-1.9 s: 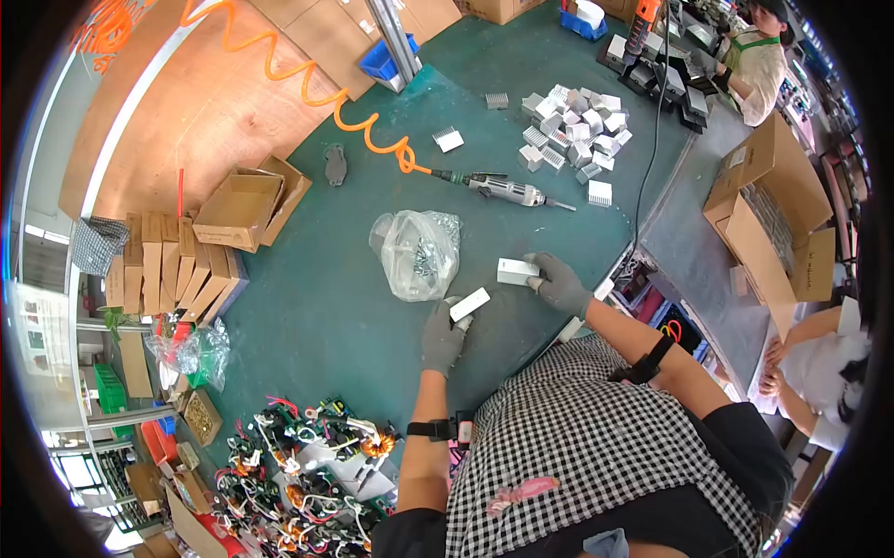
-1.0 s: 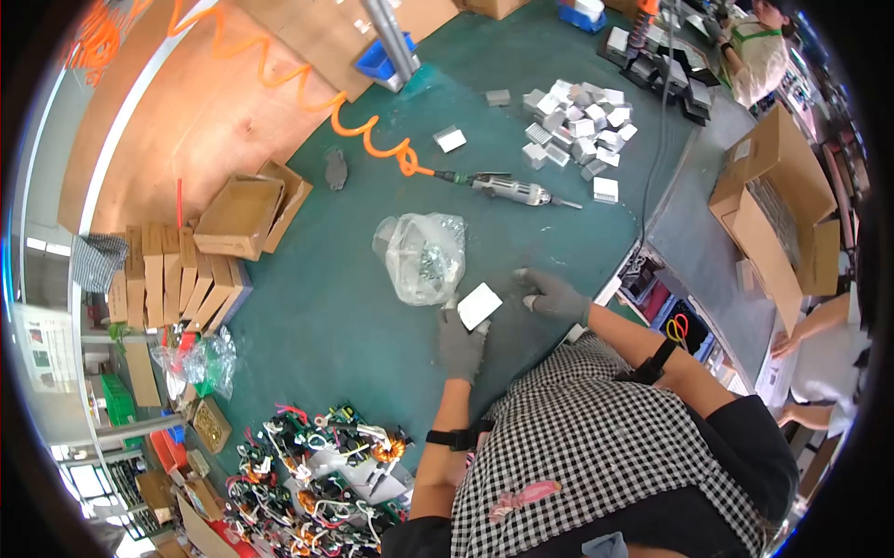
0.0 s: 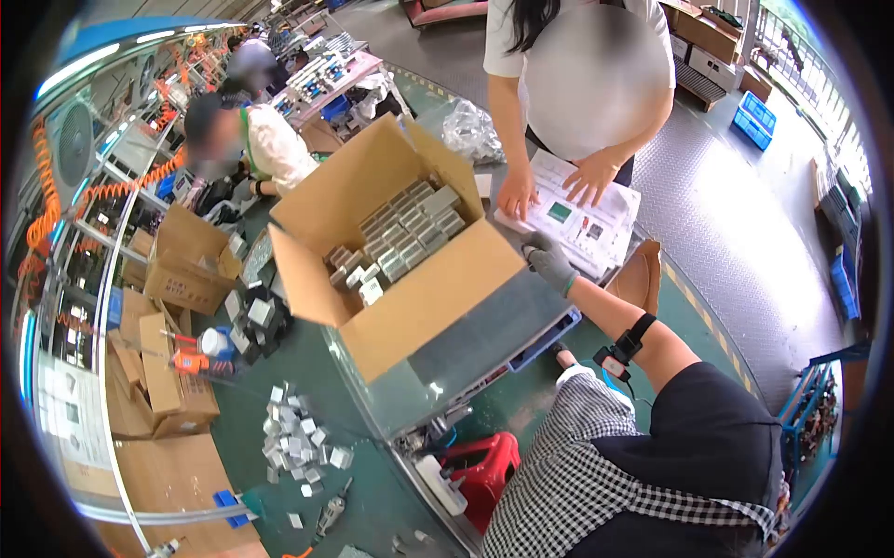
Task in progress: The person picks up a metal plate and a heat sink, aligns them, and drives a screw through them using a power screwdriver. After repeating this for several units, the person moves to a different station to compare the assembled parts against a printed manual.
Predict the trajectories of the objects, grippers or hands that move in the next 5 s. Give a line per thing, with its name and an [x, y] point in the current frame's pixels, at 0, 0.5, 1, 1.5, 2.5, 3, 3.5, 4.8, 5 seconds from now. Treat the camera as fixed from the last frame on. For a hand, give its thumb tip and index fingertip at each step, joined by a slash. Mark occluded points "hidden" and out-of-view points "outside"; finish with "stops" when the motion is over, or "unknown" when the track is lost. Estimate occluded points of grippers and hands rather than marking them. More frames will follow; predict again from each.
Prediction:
aluminium heat sink: hidden hidden hidden outside [417, 552] [514, 328] [527, 320] [516, 328] [517, 325]
narrow metal plate: hidden hidden hidden [499, 127] [512, 83] [528, 291] [542, 299] [522, 308] [522, 303]
left hand: [418, 530]/[396, 537] [492, 404]/[464, 403] [501, 419]/[474, 427] [446, 526]/[438, 535] [428, 555]/outside [515, 342]/[500, 332] [524, 334]/[509, 323] [522, 342]/[496, 325] [524, 340]/[497, 324]
right hand: [528, 250]/[520, 242] [451, 142]/[443, 135] [468, 154]/[470, 152] [503, 124]/[496, 123] [530, 96]/[520, 81] [542, 285]/[537, 283] [545, 299]/[539, 297] [533, 308]/[527, 309] [532, 304]/[525, 306]

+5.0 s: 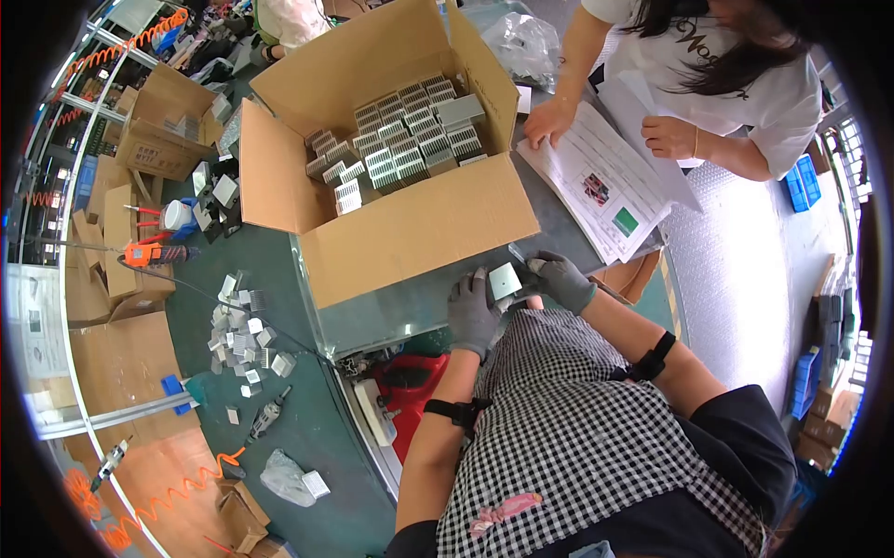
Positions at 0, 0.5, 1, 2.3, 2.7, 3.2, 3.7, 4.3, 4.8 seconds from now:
aluminium heat sink: [504, 280] [512, 280] [520, 279] [520, 300] [529, 305] [538, 299] [535, 297] [487, 280] [422, 370]
narrow metal plate: [518, 255] [531, 250] [535, 259] [532, 292] [545, 297] [555, 285] [548, 282] [508, 286] [475, 289]
left hand: [506, 298]/[482, 270] [504, 295]/[501, 264] [523, 302]/[511, 267] [510, 318]/[505, 280] [516, 322]/[517, 289] [523, 317]/[523, 282] [521, 313]/[518, 280] [470, 292]/[481, 281] [420, 377]/[427, 343]
right hand: [530, 262]/[520, 259] [540, 261]/[534, 262] [541, 276]/[528, 271] [541, 295]/[537, 286] [542, 297]/[537, 290] [551, 289]/[544, 287] [548, 287]/[540, 284] [537, 245]/[535, 222] [434, 358]/[411, 345]

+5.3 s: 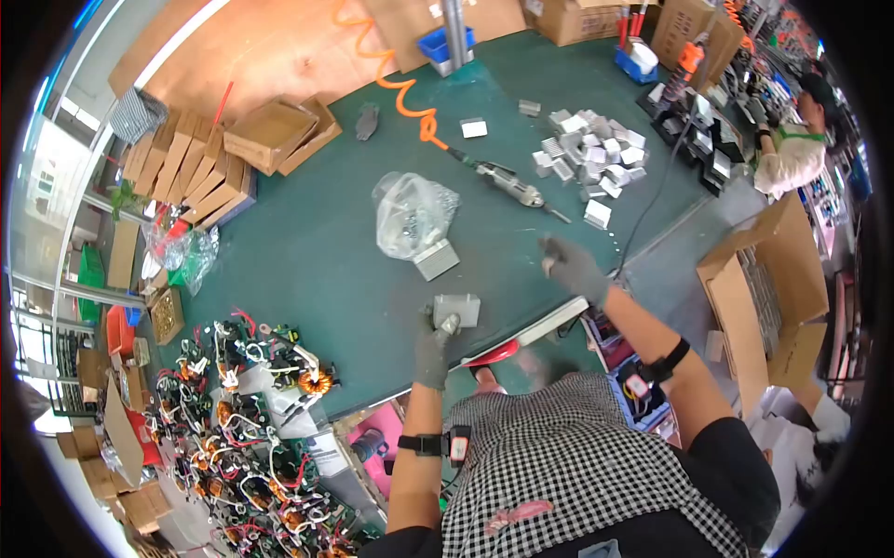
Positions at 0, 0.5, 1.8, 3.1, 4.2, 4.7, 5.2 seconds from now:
aluminium heat sink: [457, 310] [430, 303] hidden [408, 303] [406, 309] stops
pneumatic screwdriver with orange hose: [508, 183] [492, 175] [425, 250] [446, 260] [430, 268] [424, 266] [427, 282]
left hand: [456, 316]/[443, 302] [443, 315]/[421, 301] [418, 266]/[419, 244] [425, 307]/[413, 293] [407, 321]/[396, 312] [404, 322]/[399, 316] [410, 318]/[406, 312]
right hand: [545, 266]/[543, 239] [497, 196]/[496, 159] [396, 279]/[395, 251] [410, 275]/[405, 245] [399, 283]/[394, 252] [397, 278]/[390, 243] [391, 307]/[394, 275]

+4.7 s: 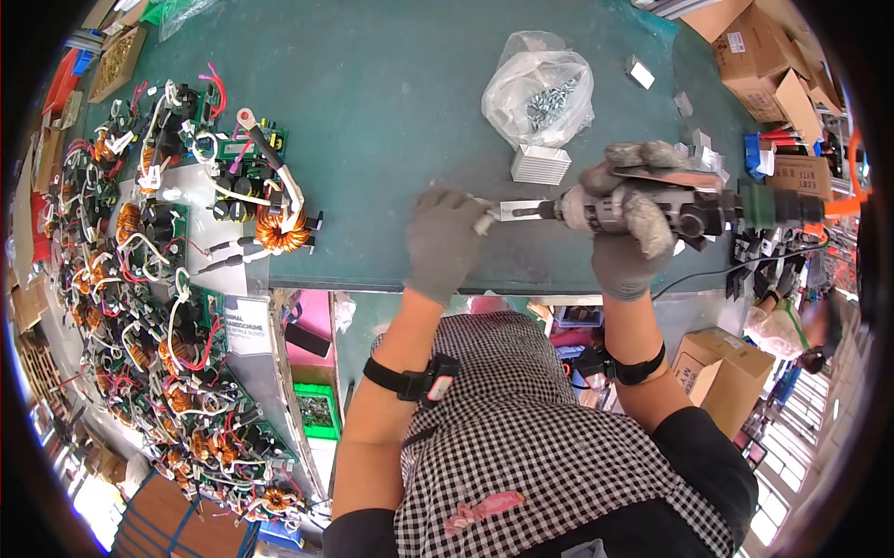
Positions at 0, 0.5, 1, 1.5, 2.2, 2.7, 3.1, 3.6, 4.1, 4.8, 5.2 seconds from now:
aluminium heat sink: [541, 165] [541, 165] [541, 165] [541, 165] [541, 165] [541, 165] [544, 168] [543, 177] [547, 180] [530, 182] [533, 184]
pneumatic screwdriver with orange hose: [650, 211] [618, 221] [623, 233] [622, 231] [670, 205] [706, 178] [667, 136] [666, 160] [681, 177] [641, 173] [641, 175]
left hand: [486, 216]/[480, 204] [499, 216]/[495, 204] [499, 217]/[495, 205] [499, 216]/[494, 204] [521, 206]/[519, 188] [542, 112]/[545, 95] [532, 174]/[531, 143] [533, 182]/[535, 155] [548, 178]/[546, 152] [521, 180]/[526, 154] [521, 189]/[524, 163]
right hand: [628, 204]/[643, 151] [562, 221]/[577, 173] [604, 243]/[580, 192] [591, 290]/[571, 193] [675, 198]/[665, 149] [702, 151]/[711, 112] [637, 109]/[653, 88] [633, 134]/[651, 107] [670, 143]/[679, 111] [616, 171]/[607, 131] [606, 159]/[618, 121]

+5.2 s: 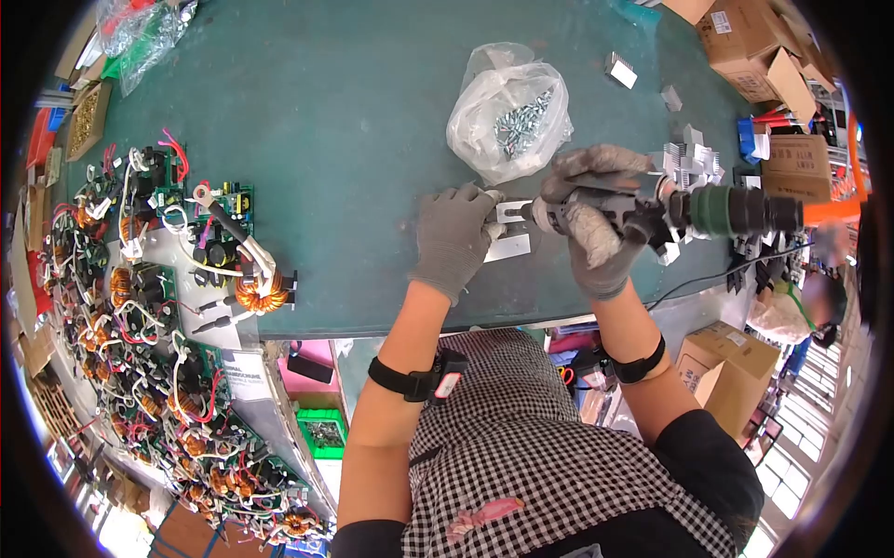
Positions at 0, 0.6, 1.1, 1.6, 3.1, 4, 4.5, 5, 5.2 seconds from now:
aluminium heat sink: [511, 212] [542, 205] [529, 209] stops
narrow metal plate: hidden hidden hidden hidden [629, 433] [666, 471] [647, 491] [648, 484] [647, 482]
pneumatic screwdriver with orange hose: [622, 213] [713, 195] [694, 165] [596, 172] [612, 174] stops
left hand: [494, 227]/[496, 198] [569, 207]/[561, 194] [591, 147]/[570, 86] [678, 206]/[642, 161] [646, 423]/[647, 408] [675, 469]/[675, 464] [655, 490]/[651, 487] [654, 482]/[650, 478] [655, 479]/[651, 475]
right hand: [575, 214]/[590, 163] [729, 193]/[730, 134] [718, 169]/[722, 132] [614, 209]/[631, 174] [625, 442]/[630, 440] [666, 473]/[669, 468] [647, 494]/[647, 489] [651, 486]/[650, 482] [651, 484]/[650, 480]

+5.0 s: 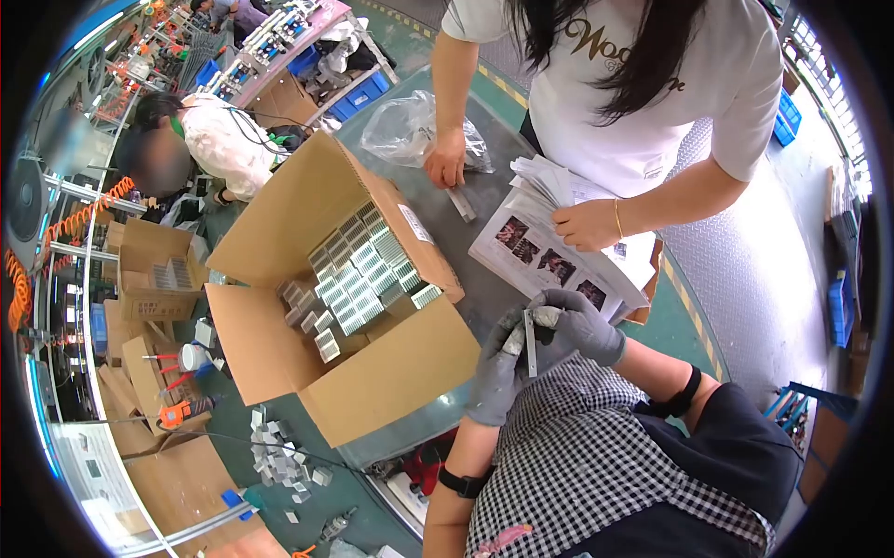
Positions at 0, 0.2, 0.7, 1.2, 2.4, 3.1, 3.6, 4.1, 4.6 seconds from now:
narrow metal plate: [529, 343] [528, 342] [529, 379] [518, 393] [551, 416] [527, 405] [449, 494] outside outside
left hand: [519, 330]/[526, 309] [515, 329]/[520, 310] [523, 370]/[529, 353] [504, 383]/[509, 370] [539, 410]/[539, 390] [511, 401]/[507, 384] [463, 504]/[443, 496] outside outside
right hand: [537, 311]/[530, 317] [534, 310]/[528, 314] [590, 334]/[587, 332] [600, 333]/[596, 329] [561, 383]/[548, 380] [523, 376]/[523, 376] [449, 490]/[453, 488] [357, 554]/[345, 547] [345, 534]/[320, 528]

